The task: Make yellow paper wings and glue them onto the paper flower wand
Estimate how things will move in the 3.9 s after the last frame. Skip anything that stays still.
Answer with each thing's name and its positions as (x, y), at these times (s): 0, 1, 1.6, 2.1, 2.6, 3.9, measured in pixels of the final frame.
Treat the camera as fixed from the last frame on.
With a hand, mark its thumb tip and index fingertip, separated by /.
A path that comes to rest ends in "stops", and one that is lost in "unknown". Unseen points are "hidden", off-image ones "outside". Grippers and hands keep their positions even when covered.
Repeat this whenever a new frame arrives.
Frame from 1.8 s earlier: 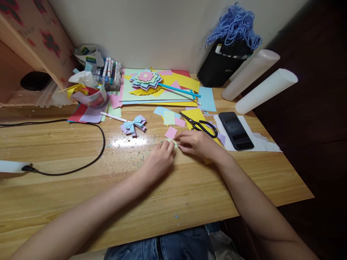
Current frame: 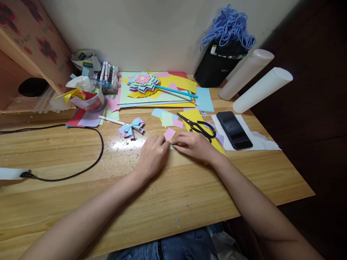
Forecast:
left hand: (167, 145)/(169, 146) (167, 146)/(167, 147) (166, 146)/(166, 147) (165, 151)/(165, 153) (168, 145)/(164, 146) (170, 145)/(168, 146)

